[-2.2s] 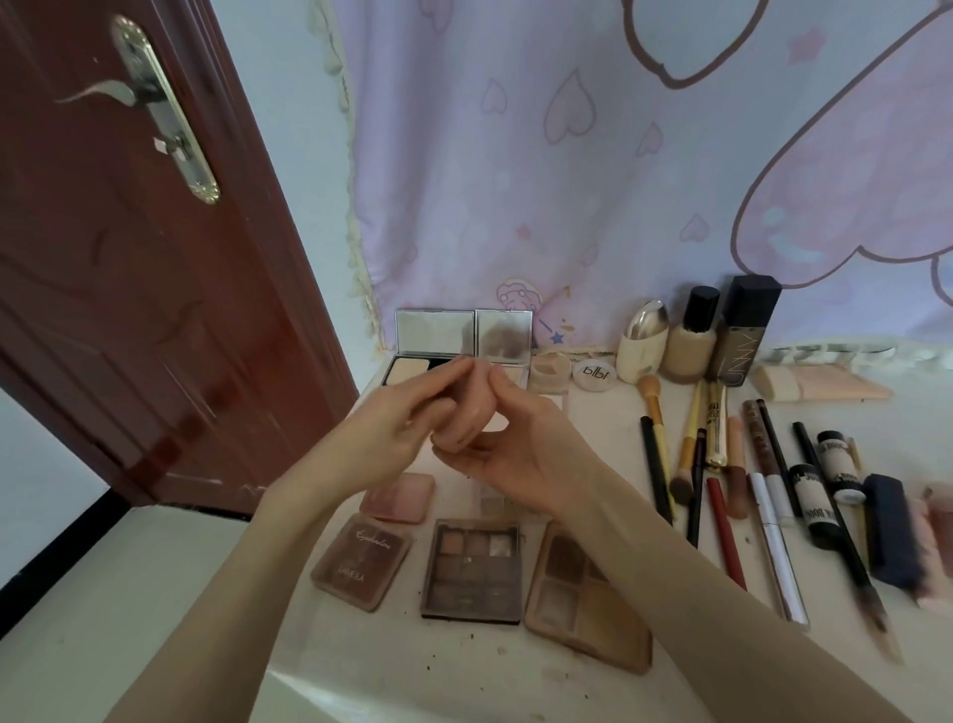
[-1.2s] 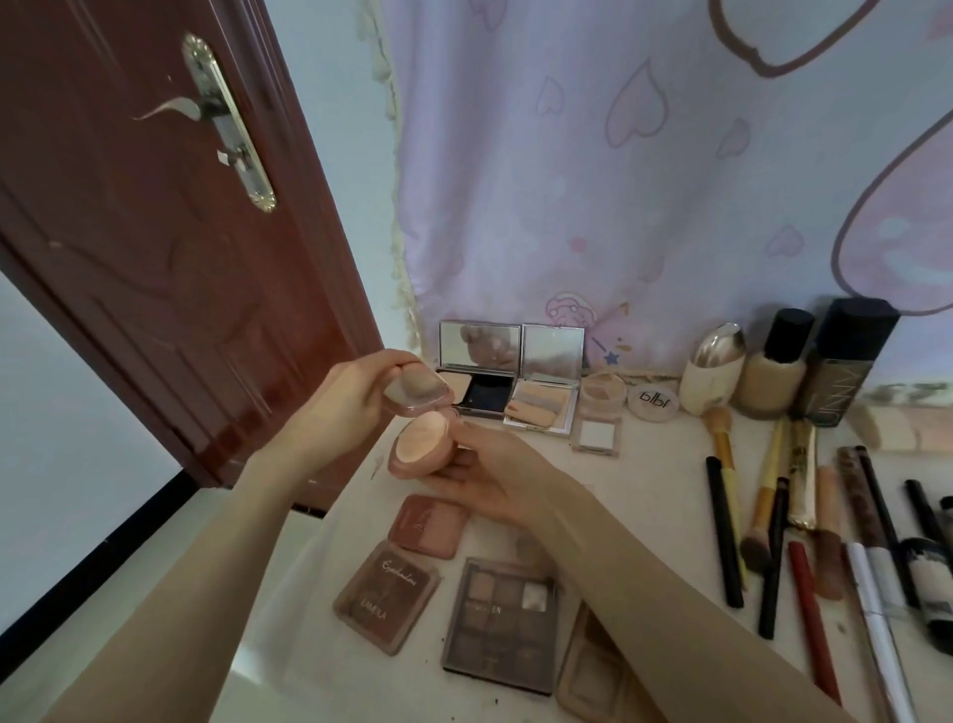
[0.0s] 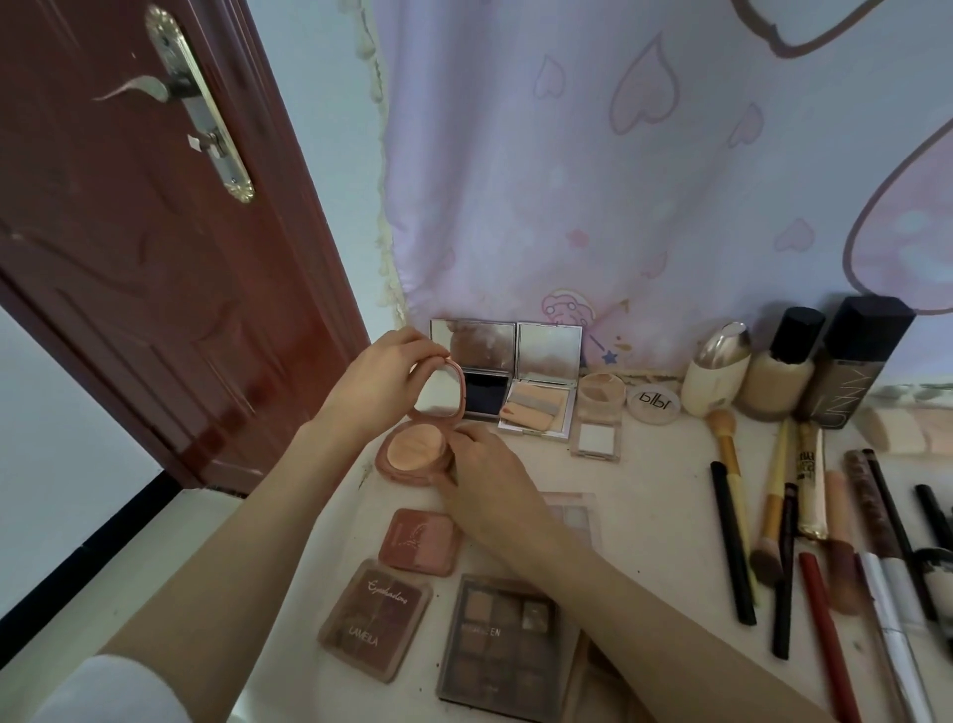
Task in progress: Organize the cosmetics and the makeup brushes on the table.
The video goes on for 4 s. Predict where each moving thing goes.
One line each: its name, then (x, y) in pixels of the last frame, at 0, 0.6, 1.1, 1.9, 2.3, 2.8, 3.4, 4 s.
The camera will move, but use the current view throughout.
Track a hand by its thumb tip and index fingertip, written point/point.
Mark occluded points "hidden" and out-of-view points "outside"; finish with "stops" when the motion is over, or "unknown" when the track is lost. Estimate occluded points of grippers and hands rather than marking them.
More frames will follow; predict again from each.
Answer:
round pink mirrored compact: (421, 429) (466, 478) stops
white nine-pan palette: (572, 522) (558, 535) (582, 516) (633, 461) (636, 469) (531, 484) (506, 470) (502, 473)
left hand: (436, 355)/(447, 349) (559, 529)/(559, 482) (588, 546)/(584, 465) (641, 497)/(632, 398) (608, 444)/(641, 411) (501, 358)/(509, 376) (510, 354)/(521, 375) (519, 376)/(531, 357)
right hand: (436, 454)/(430, 417) (565, 521)/(556, 467) (605, 476)/(592, 441) (656, 436)/(592, 442) (646, 437)/(579, 446) (550, 474)/(530, 474) (522, 488)/(538, 443) (538, 488)/(548, 460)

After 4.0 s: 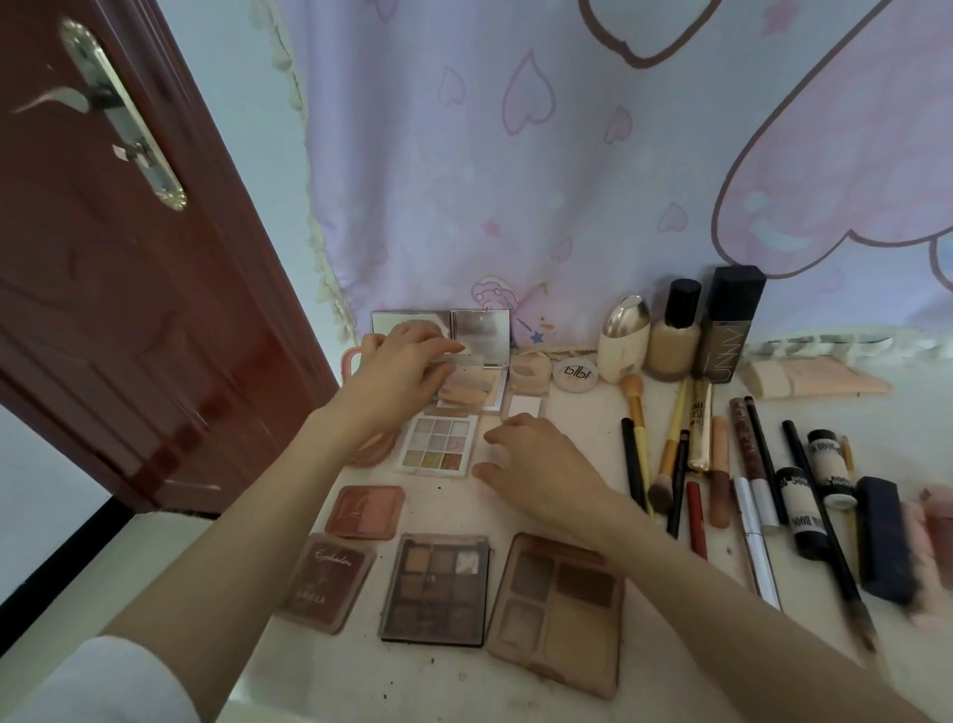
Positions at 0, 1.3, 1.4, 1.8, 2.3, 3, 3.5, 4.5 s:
beige four-pan contour palette: (557, 613) (567, 570) (572, 538) (577, 486) (515, 462) (520, 455) stops
small pink blush duo: (365, 511) (365, 511) (365, 511) (365, 511) (365, 511) (365, 511) (365, 511) (362, 477)
left hand: (451, 356)/(462, 339) (593, 618)/(586, 483) (591, 568)/(582, 447) (601, 458)/(594, 402) (511, 346)/(523, 363) (536, 348)/(544, 346) (474, 379)/(481, 350) (395, 469)/(398, 425)
right hand: (471, 454)/(482, 432) (622, 452)/(598, 432) (630, 438)/(600, 426) (609, 449)/(582, 458) (544, 456)/(525, 458) (512, 487)/(536, 412) (514, 468)/(533, 397) (409, 558)/(397, 502)

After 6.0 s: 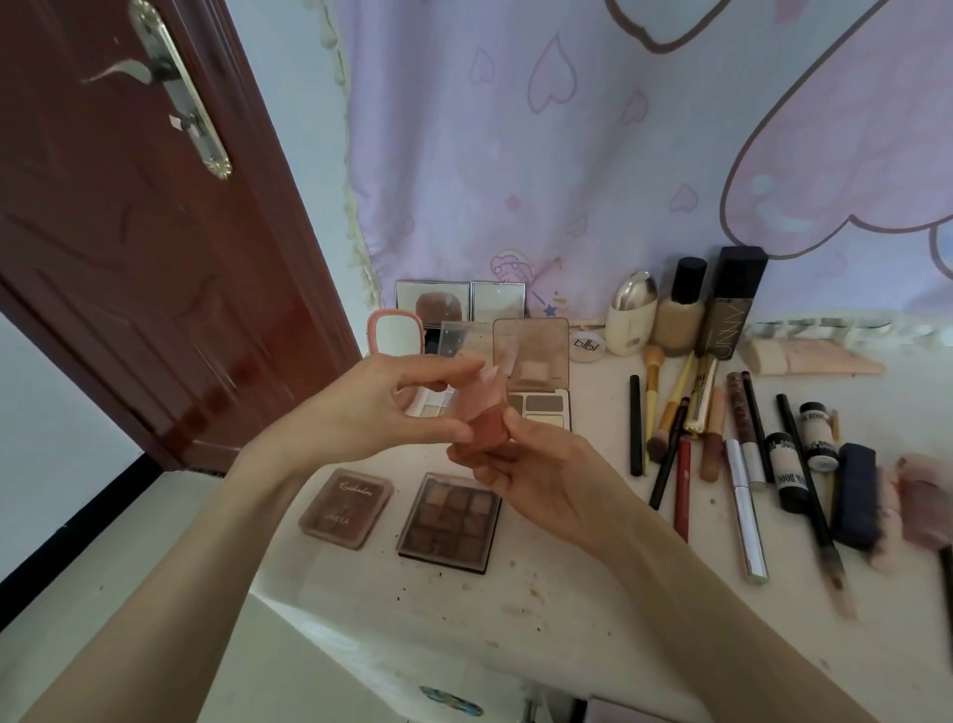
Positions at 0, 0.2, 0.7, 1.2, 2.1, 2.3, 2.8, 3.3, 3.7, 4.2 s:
small pink blush duo: (479, 411) (470, 415) (376, 418) (350, 442) stops
small mauve eyeshadow quad: (347, 507) (347, 507) (347, 507) (347, 507) (355, 516) (375, 485) (428, 435) (410, 439) (409, 444) (412, 450)
left hand: (472, 431)/(492, 358) (444, 394)/(471, 364) (367, 349)/(390, 342) (356, 373)/(373, 369) (359, 370)/(367, 356) (371, 366)/(382, 347) (425, 419)/(413, 378) (440, 460)/(382, 383) (435, 466)/(385, 389) (436, 456)/(390, 392)
right hand: (499, 410)/(456, 417) (484, 412)/(447, 420) (382, 414)/(373, 410) (378, 416)/(369, 417) (339, 546)/(358, 466) (356, 497)/(381, 416) (441, 390)/(432, 404) (428, 359)/(421, 406) (443, 366)/(434, 390) (453, 375)/(434, 366)

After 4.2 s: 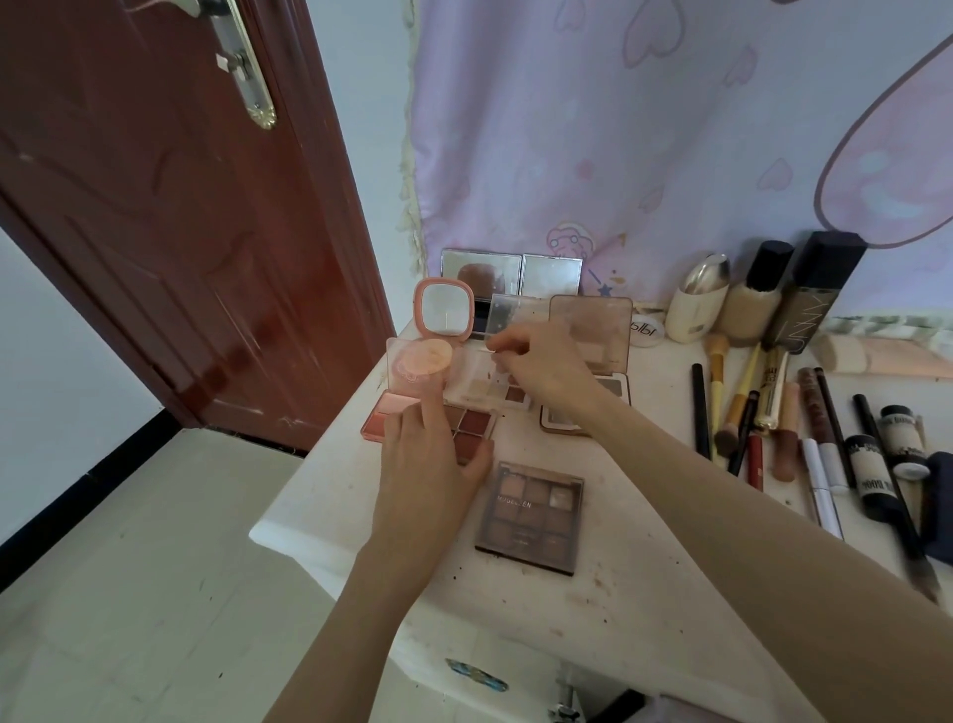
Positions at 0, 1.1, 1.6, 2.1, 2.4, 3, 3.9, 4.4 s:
small mauve eyeshadow quad: (469, 426) (449, 431) stops
dark nine-pan eyeshadow palette: (532, 516) (669, 470) (673, 453) (646, 445) (646, 451) (700, 438) (582, 479) (536, 487)
left hand: (490, 434)/(444, 364) (670, 525)/(675, 385) (688, 518)/(680, 375) (630, 437)/(627, 397) (619, 438)/(650, 418) (683, 493)/(711, 382) (563, 356)/(587, 355) (541, 368)/(556, 378)
right hand: (507, 352)/(485, 341) (664, 441)/(592, 433) (665, 431)/(593, 425) (590, 492)/(629, 381) (591, 489)/(634, 384) (734, 401)/(631, 396) (621, 444)/(593, 434) (553, 502)/(577, 417)

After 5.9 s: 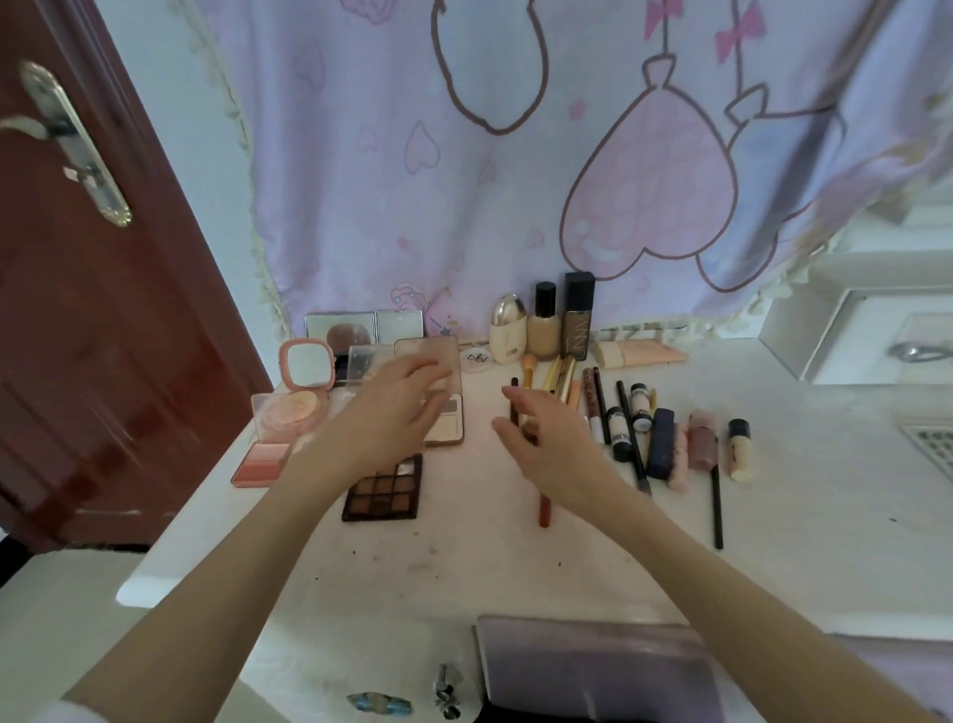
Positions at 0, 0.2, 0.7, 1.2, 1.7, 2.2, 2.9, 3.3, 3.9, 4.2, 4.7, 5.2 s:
cream oval bottle: (508, 338) (508, 338) (509, 330) (548, 324) (570, 324) (591, 298) (619, 268) (581, 288) (587, 301) (584, 307) (593, 308) (628, 280)
shiny domed bottle cap: (509, 309) (509, 309) (509, 309) (548, 305) (567, 306) (561, 268) (586, 243) (543, 272) (542, 285) (542, 295) (509, 287) (585, 361)
square NARS foundation bottle: (576, 315) (576, 315) (575, 314) (615, 312) (648, 311) (654, 297) stops
pale pink cosmetic tube: (637, 353) (637, 353) (637, 353) (650, 362) (670, 374) (691, 335) stops
left hand: (443, 391)/(450, 360) (492, 365)/(483, 323) (519, 323)/(502, 293) (561, 321)/(550, 296) (578, 325)/(563, 303) (586, 286)/(570, 273) (585, 229)/(588, 224) (546, 241)/(533, 280) (543, 306)/(565, 279) (546, 281)/(551, 256) (520, 300)/(508, 298) (596, 369)/(588, 363)
right hand: (490, 416)/(496, 379) (588, 372)/(589, 349) (564, 325)/(583, 305) (603, 330)/(614, 314) (640, 332)/(647, 314) (602, 304)/(589, 307) (618, 257)/(580, 291) (581, 290)/(562, 300) (584, 299)/(555, 313) (571, 317)/(554, 319) (581, 320)/(572, 314) (613, 294)/(600, 285)

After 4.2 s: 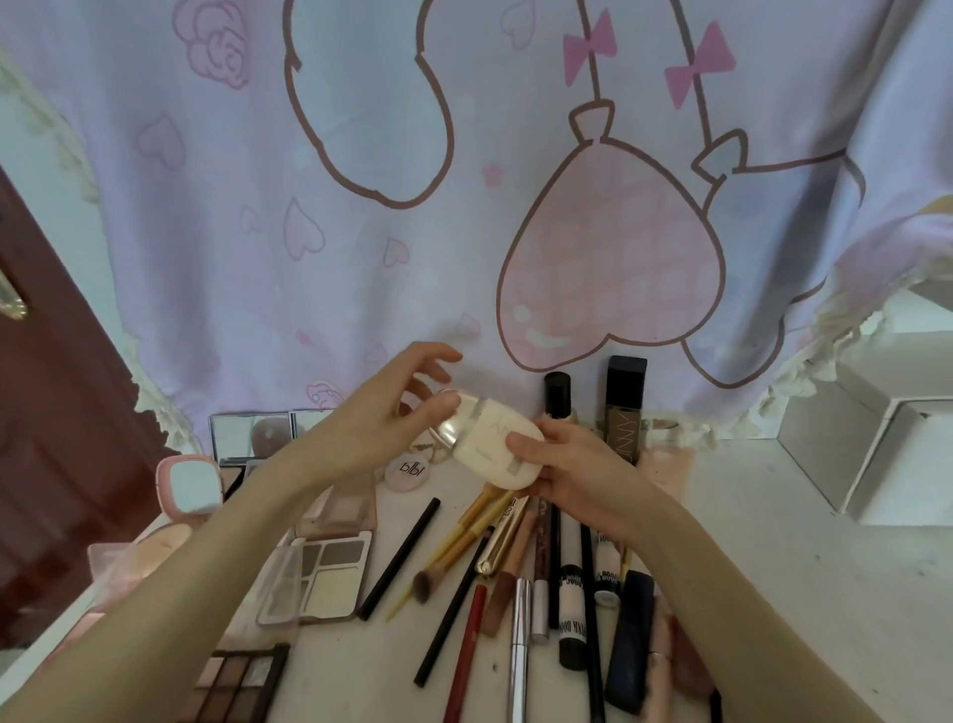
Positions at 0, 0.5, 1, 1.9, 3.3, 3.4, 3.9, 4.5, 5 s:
cream oval bottle: (499, 443) (521, 436) (559, 405) (489, 430) (461, 444) (460, 445) (466, 428) stops
shiny domed bottle cap: (448, 419) (419, 399) (529, 494) (456, 466) (460, 458) (459, 457) (460, 460) (460, 464) hidden
beige foundation bottle with round black cap: (557, 398) (557, 398) (557, 398) (557, 398) (557, 398) (557, 398) (542, 427) (523, 400) (479, 376)
left hand: (459, 395)/(466, 362) (439, 411)/(424, 409) (546, 504)/(536, 493) (466, 459)/(446, 443) (457, 450)/(453, 439) (454, 448)/(449, 434) (494, 401)/(501, 380) (476, 338)/(498, 311) (502, 349)/(514, 373)
right hand: (501, 439)/(490, 433) (518, 440)/(518, 422) (555, 409)/(550, 386) (499, 434)/(515, 410) (478, 459)/(492, 429) (479, 462)/(495, 427) (542, 440)/(573, 422) (536, 420)/(538, 426) (545, 401)/(526, 461)

